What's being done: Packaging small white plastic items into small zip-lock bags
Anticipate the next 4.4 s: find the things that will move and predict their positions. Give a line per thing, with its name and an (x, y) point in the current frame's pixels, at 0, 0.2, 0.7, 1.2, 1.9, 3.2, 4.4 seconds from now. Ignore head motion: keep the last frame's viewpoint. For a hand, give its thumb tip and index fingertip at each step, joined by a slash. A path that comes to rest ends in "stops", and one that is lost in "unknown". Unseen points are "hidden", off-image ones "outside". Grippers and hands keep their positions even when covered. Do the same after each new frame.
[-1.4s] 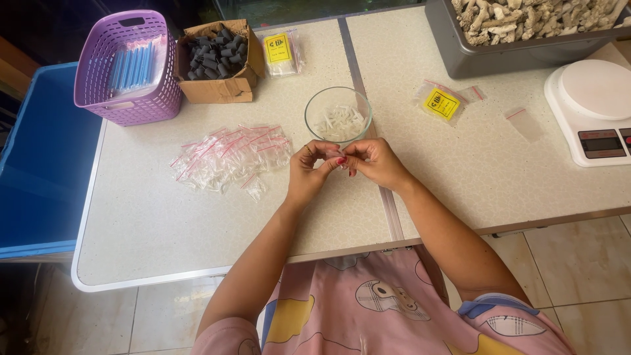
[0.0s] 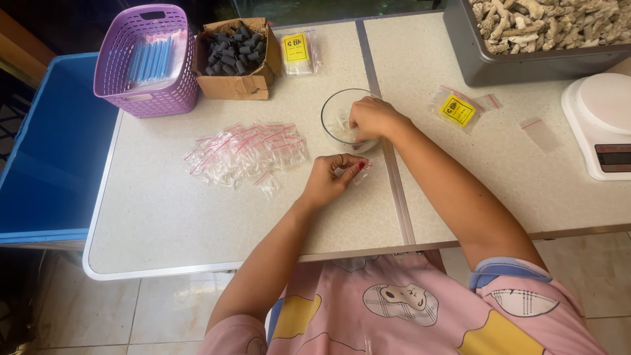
small clear zip-lock bag: (363, 172) (362, 171) (360, 166) (356, 165) (355, 163) (353, 161) (352, 160)
pinch of small white plastic pieces: hidden hidden (355, 121) (352, 122) (352, 122) (367, 136) (353, 150)
left hand: (363, 165)/(368, 162) (364, 165)/(369, 162) (360, 161)/(363, 158) (357, 158)/(359, 155) (355, 156)/(357, 155) (358, 159)/(349, 155) (356, 157)/(345, 154)
right hand: (357, 144)/(355, 134) (351, 136)/(347, 130) (358, 122)/(351, 122) (352, 125)/(348, 118) (351, 124)/(355, 116) (370, 132)/(367, 131) (353, 149)/(353, 146)

